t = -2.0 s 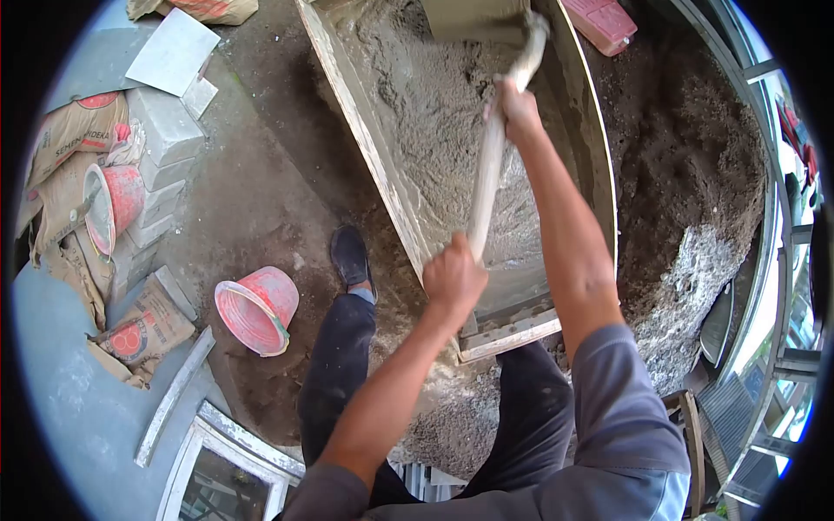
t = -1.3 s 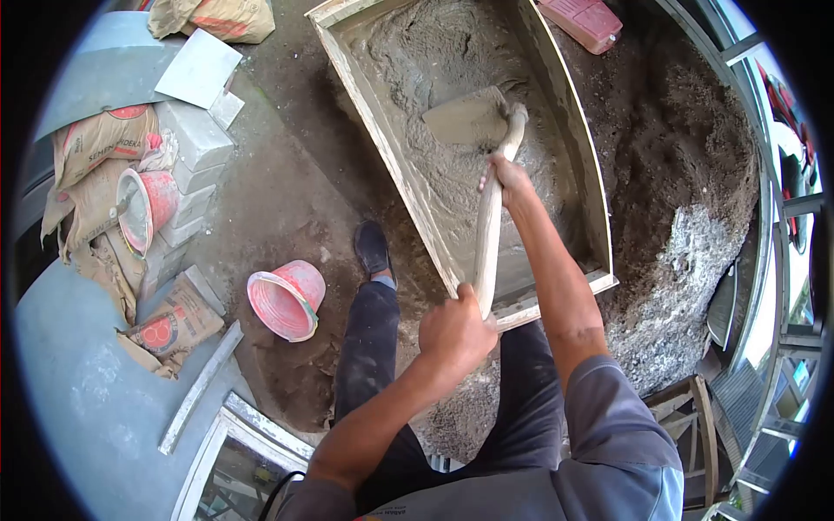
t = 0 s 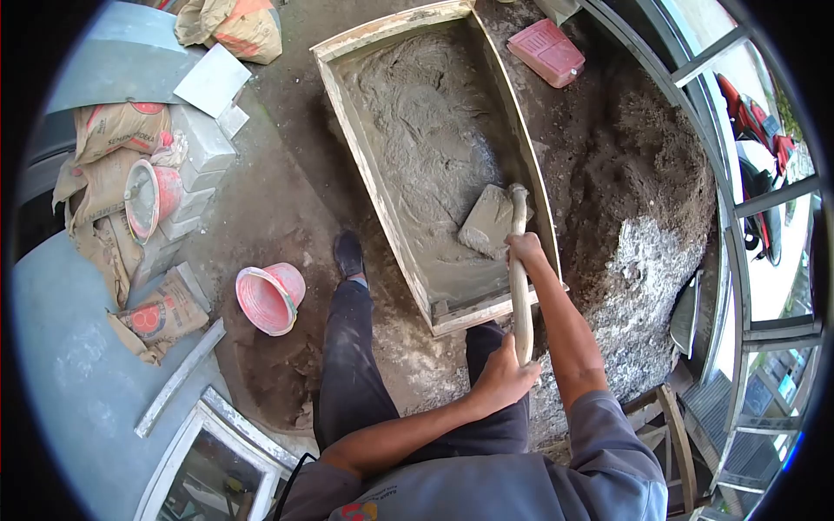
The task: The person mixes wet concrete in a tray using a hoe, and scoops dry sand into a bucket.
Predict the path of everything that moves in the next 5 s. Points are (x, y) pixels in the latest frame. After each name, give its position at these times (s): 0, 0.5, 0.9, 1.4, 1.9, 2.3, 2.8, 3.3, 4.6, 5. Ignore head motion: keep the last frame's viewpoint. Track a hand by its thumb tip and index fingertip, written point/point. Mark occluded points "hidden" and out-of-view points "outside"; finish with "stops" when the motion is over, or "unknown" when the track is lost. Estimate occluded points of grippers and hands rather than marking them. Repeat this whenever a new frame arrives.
wooden-handled hoe: (517, 234) (531, 269) (545, 294) (554, 312) (558, 320) (558, 325) (558, 324) (536, 313) (479, 234) (500, 265)
left hand: (532, 363)/(518, 352) (565, 344)/(556, 347) (576, 366)/(567, 365) (563, 404)/(542, 369) (321, 438)/(323, 434) (357, 449)/(364, 443) (377, 517)/outside (344, 505)/(343, 497) (343, 487)/(348, 481) (347, 481)/(351, 475)
right hand: (505, 241)/(508, 251) (525, 275)/(525, 282) (547, 296)/(538, 300) (569, 333)/(563, 331) (581, 343)/(578, 342) (588, 347)/(585, 352) (618, 334)/(619, 335) (540, 323)/(539, 326) (501, 253)/(508, 254) (518, 289)/(524, 289)

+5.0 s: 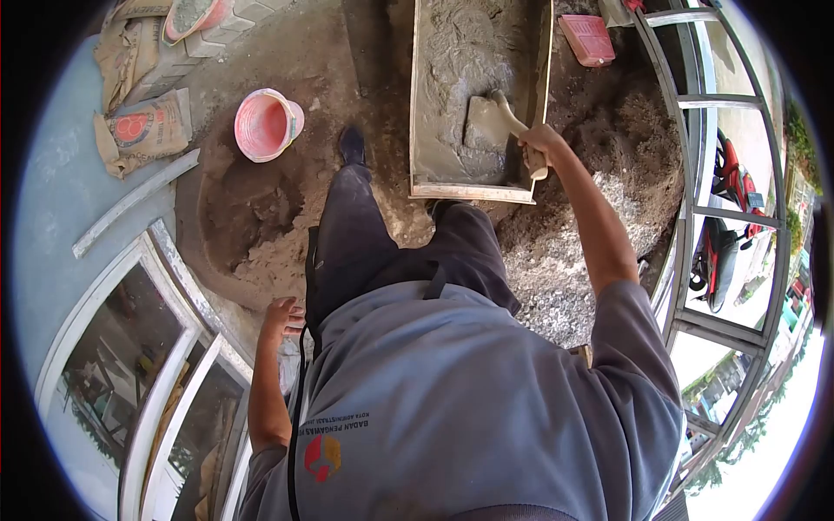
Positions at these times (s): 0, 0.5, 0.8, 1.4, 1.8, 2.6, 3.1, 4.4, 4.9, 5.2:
wooden-handled hoe: (511, 121) (483, 92) (483, 31) (524, 100) (525, 156) (528, 166) stops
left hand: (293, 299)/(296, 300) (288, 308)/(293, 309) (288, 308)/(292, 309) (282, 278)/(287, 281) (289, 271)/(293, 274) (325, 305)/(328, 307) (324, 285)/(326, 286) (319, 304)/(325, 309) (273, 274)/(279, 276) (229, 312)/(235, 306)
right hand: (519, 142)/(523, 144) (498, 117)/(503, 122) (488, 41)/(491, 46) (539, 116)/(543, 120) (540, 185)/(544, 186) (553, 199)/(562, 189) (560, 201)/(562, 193) (557, 234)/(563, 225) (497, 262)/(500, 265) (441, 237)/(444, 243)

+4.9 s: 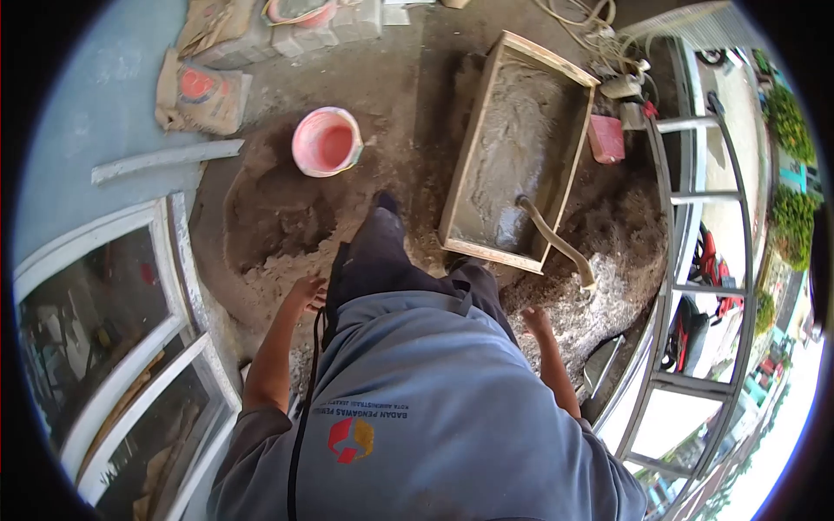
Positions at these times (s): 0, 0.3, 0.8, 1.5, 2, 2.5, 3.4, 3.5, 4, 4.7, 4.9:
pink bucket with yellow handle: (327, 142) (327, 142) (327, 142) (327, 142) (327, 142) (327, 142) (327, 142) (327, 142) (327, 142) (336, 174) (355, 212)
metal trowel: hidden hidden hidden hidden hidden hidden outside outside (235, 58) (315, 123) (367, 148)
left hand: (324, 279)/(325, 284) (271, 302)/(275, 299) (211, 284)/(236, 280) (75, 319)/(89, 317) unknown
right hand: (523, 310)/(524, 314) (495, 278)/(495, 284) (483, 171)/(484, 176) (394, 7)/(398, 8) (283, 21)/(286, 22) outside outside outside (247, 40)/(248, 37) (310, 110)/(307, 111) (355, 135)/(352, 136)

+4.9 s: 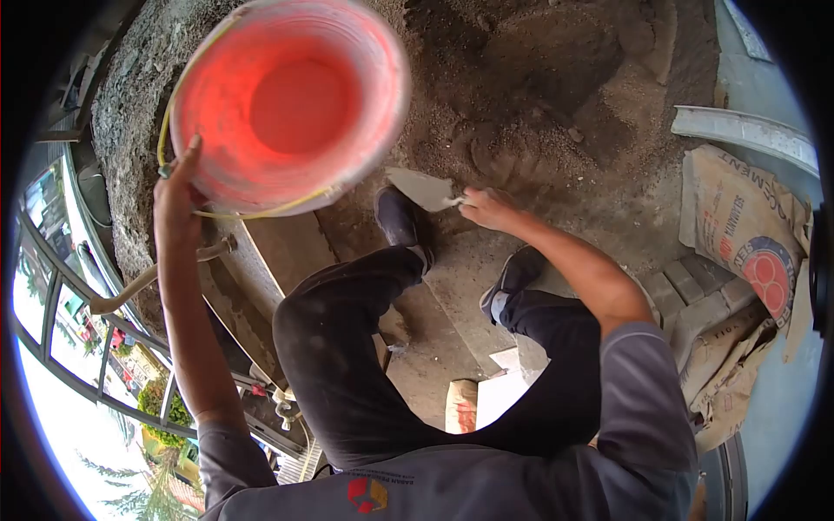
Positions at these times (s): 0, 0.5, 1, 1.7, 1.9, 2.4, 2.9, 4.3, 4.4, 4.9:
pink bucket with yellow handle: (289, 107) (276, 89) (253, 106) (290, 104) (295, 123) (296, 138) (331, 129) (426, 65) (425, 64) (425, 71)
metal trowel: (430, 193) (467, 89) (371, 90) (451, 195) (457, 159) (451, 87) (507, 43) (602, 6) (577, 24) (589, 45)
left hand: (195, 141)/(203, 151) (194, 100)/(207, 107) (172, 135)/(186, 131) (211, 117)/(219, 125) (215, 125)/(224, 131) (219, 149)/(229, 161) (260, 129)/(267, 143) outside/(418, 6) outside/(421, 3) outside/(431, 14)
right hand: (463, 209)/(470, 200) (469, 94)/(480, 99) (391, 108)/(403, 102) (490, 198)/(495, 190) (496, 153)/(505, 146) (493, 108)/(502, 109) (501, 44)/(515, 56) (599, 36)/(605, 37) (573, 42)/(578, 42) (593, 83)/(598, 88)

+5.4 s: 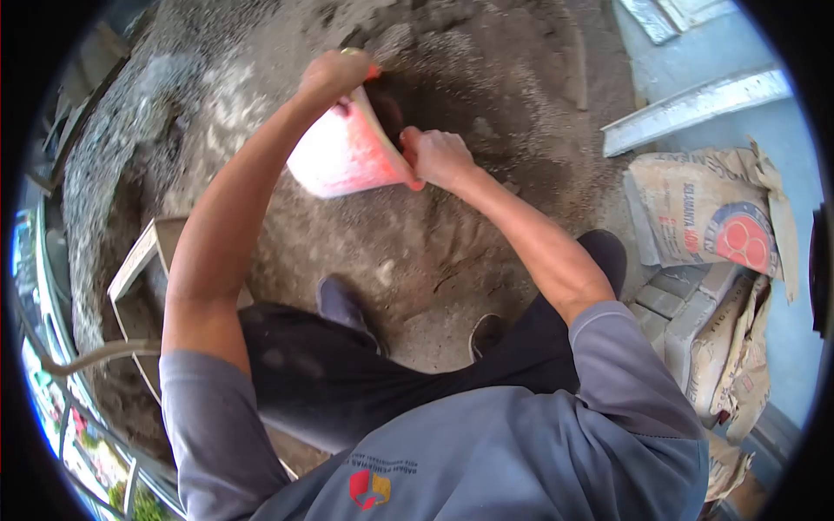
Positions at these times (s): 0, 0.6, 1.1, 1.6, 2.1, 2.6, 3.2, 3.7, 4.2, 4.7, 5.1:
pink bucket with yellow handle: (349, 143) (358, 135) (358, 132) (354, 136) (351, 137) (351, 140) (284, 180) (294, 165) (294, 172) (303, 154) (298, 165)
metal trowel: (407, 137) (544, 120) (417, 97) (461, 125) (556, 133) (423, 138) (455, 175) (408, 116) (493, 110) (439, 100) (332, 105)
left hand: (361, 66)/(354, 85) (365, 64)/(358, 85) (364, 60)/(359, 81) (361, 60)/(358, 82) (364, 62)/(358, 81) (367, 68)/(357, 83) (223, 193)/(228, 200) (230, 171)/(234, 180) (230, 189)/(234, 197) (234, 157)/(240, 164) (230, 175)/(236, 181)
right hand: (409, 155)/(414, 145) (537, 128)/(544, 129) (434, 140)/(444, 129) (459, 134)/(466, 130) (539, 159)/(550, 161) (419, 150)/(429, 149) (444, 184)/(450, 188) (417, 141)/(422, 146) (488, 136)/(499, 130) (440, 118)/(444, 123) (363, 135)/(370, 120)

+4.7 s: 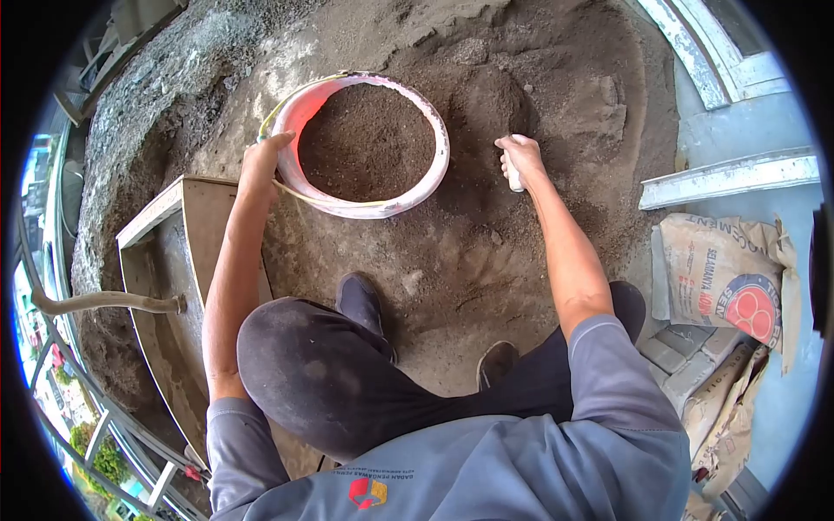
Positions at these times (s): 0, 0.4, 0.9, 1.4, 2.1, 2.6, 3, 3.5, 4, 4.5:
pink bucket with yellow handle: (361, 146) (354, 155) (348, 159) (346, 161) (343, 166) (340, 171) (340, 173) (276, 158) (45, 276) (102, 456)
metal trowel: (502, 124) (408, 104) (502, 123) (477, 109) (506, 184) (463, 135) (399, 116) (458, 96) (468, 168) (275, 267)
left hand: (289, 131)/(292, 140) (281, 149)/(283, 156) (277, 159)/(281, 165) (275, 163)/(280, 169) (274, 168)/(278, 174) (272, 179)/(275, 185) (255, 174)/(271, 194) (275, 114)/(266, 134) unknown
right hand: (499, 141)/(501, 147) (434, 143)/(443, 129) (489, 140)/(495, 147) (482, 135)/(486, 138) (498, 201)/(501, 207) (467, 156)/(468, 158) (417, 157)/(422, 149) (452, 146)/(459, 152) (446, 208)/(434, 216) (286, 329)/(294, 335)

